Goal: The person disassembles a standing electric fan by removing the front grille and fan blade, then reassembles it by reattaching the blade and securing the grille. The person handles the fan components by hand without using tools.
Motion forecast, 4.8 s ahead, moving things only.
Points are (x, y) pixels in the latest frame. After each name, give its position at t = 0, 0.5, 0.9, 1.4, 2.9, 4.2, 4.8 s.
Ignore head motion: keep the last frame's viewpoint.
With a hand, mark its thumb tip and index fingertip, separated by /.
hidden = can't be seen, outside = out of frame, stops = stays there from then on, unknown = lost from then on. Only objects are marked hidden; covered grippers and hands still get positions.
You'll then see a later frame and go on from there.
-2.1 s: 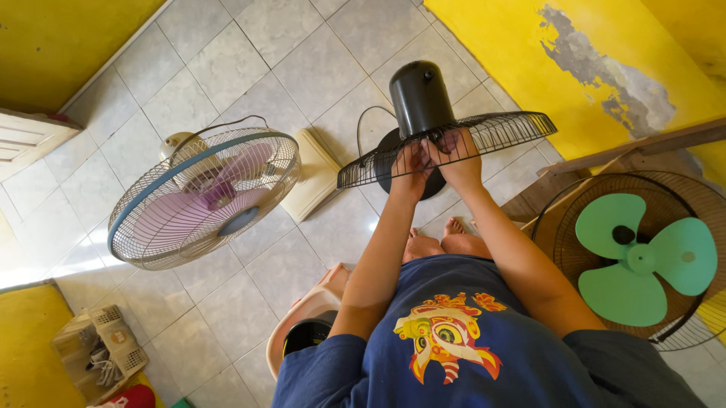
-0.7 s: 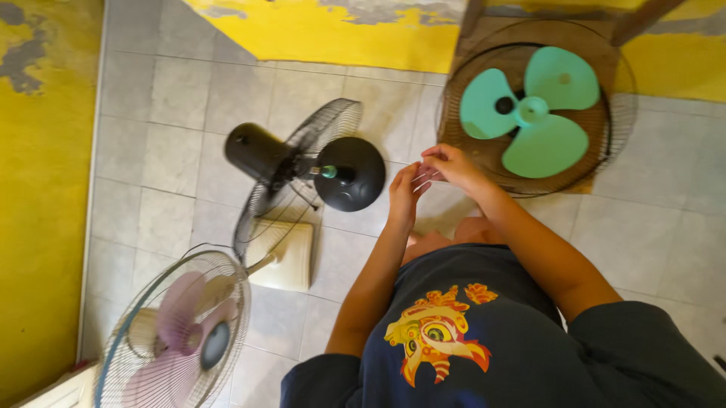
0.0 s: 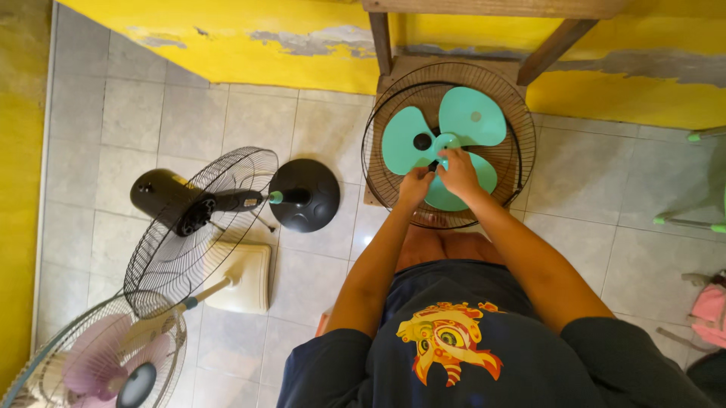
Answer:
green three-blade fan propeller: (447, 145) (448, 142) (459, 139) (491, 142) (318, 216) (293, 215) (282, 220)
small black blade cap: (422, 142) (422, 142) (422, 142) (406, 169) (407, 194) stops
left hand: (437, 168)/(428, 164) (434, 164)/(422, 162) (425, 164)/(417, 161) (410, 171)/(402, 162) (273, 205)/(275, 199) (267, 278)/(256, 261) (259, 283)/(235, 270)
right hand: (438, 165)/(439, 152) (435, 150)/(446, 126) (443, 150)/(447, 125) (476, 156)/(484, 129) (312, 211)/(306, 215) (302, 213)/(295, 216) (299, 215)/(294, 216)

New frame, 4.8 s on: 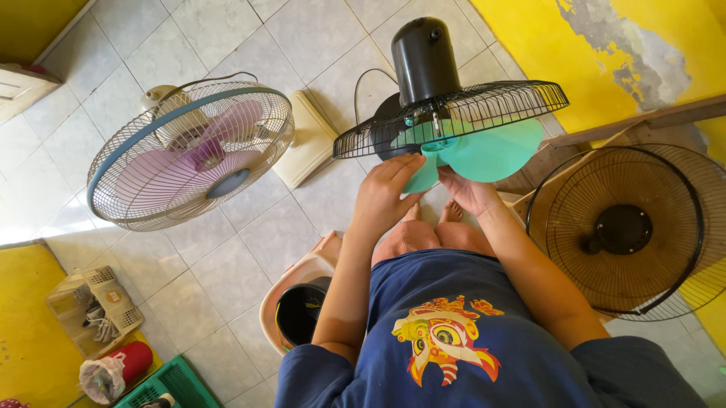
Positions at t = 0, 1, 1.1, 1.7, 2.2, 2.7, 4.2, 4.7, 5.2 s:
green three-blade fan propeller: (442, 147) (453, 131) (453, 131) (450, 123) (449, 121) (448, 130) (453, 137) (465, 126) (465, 126)
black standing fan with rear grille: (432, 100) (432, 97) (432, 97) (431, 96) (431, 96) (437, 108) (440, 112) (464, 98) (464, 98)
left hand: (418, 190)/(419, 162) (447, 153)/(425, 100) (447, 152)/(426, 99) (446, 153)/(428, 106) (398, 109)/(405, 92) (433, 80)/(422, 32) (434, 81)/(421, 33) (448, 89)/(445, 81) (609, 235)/(613, 225)
right hand: (459, 158)/(446, 152) (455, 148)/(445, 139) (456, 144)/(445, 136) (447, 134)/(439, 125) (448, 134)/(437, 129) (468, 149)/(450, 150) (463, 151)/(449, 150) (496, 167)/(490, 163) (600, 231)/(600, 228)

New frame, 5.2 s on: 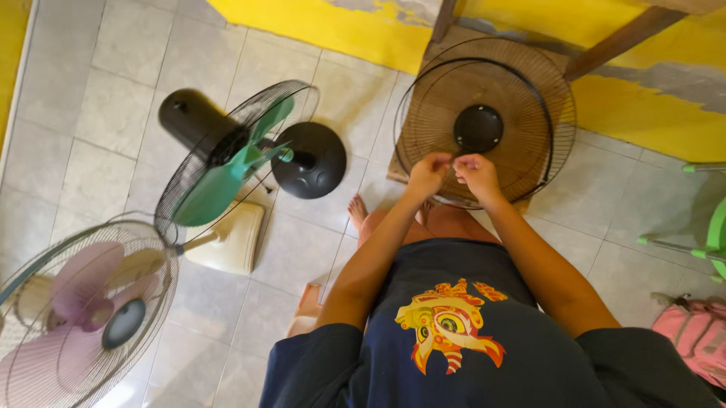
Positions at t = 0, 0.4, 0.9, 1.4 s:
small black blade cap: (455, 162) (465, 168) (338, 155) (287, 156)
left hand: (450, 160)/(451, 151) (466, 167)/(458, 155) (305, 168)/(313, 159) (276, 163)/(284, 155)
right hand: (452, 159)/(453, 157) (462, 175)/(465, 158) (347, 164)/(348, 147) (292, 160)/(300, 148)

